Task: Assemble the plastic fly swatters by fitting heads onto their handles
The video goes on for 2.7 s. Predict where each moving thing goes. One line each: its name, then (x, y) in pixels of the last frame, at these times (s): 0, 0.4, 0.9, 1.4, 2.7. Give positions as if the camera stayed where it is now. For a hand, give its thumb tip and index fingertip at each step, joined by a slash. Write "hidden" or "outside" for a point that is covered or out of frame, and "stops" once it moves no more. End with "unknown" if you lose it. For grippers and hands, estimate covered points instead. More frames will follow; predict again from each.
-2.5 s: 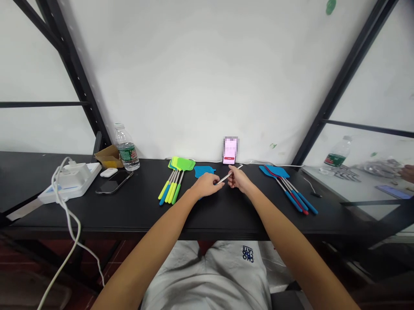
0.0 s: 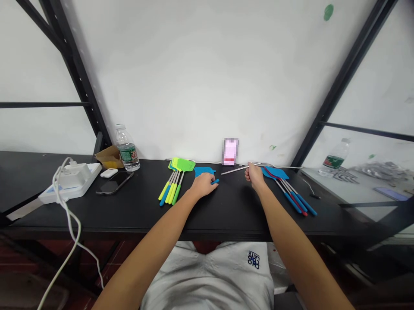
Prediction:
blue plastic handle grip: (215, 182) (216, 176) (213, 171) (213, 170) (218, 178)
left hand: (217, 185)/(214, 185) (217, 179)/(215, 180) (215, 172)/(213, 173) (215, 172)/(213, 173) (220, 179)/(216, 184)

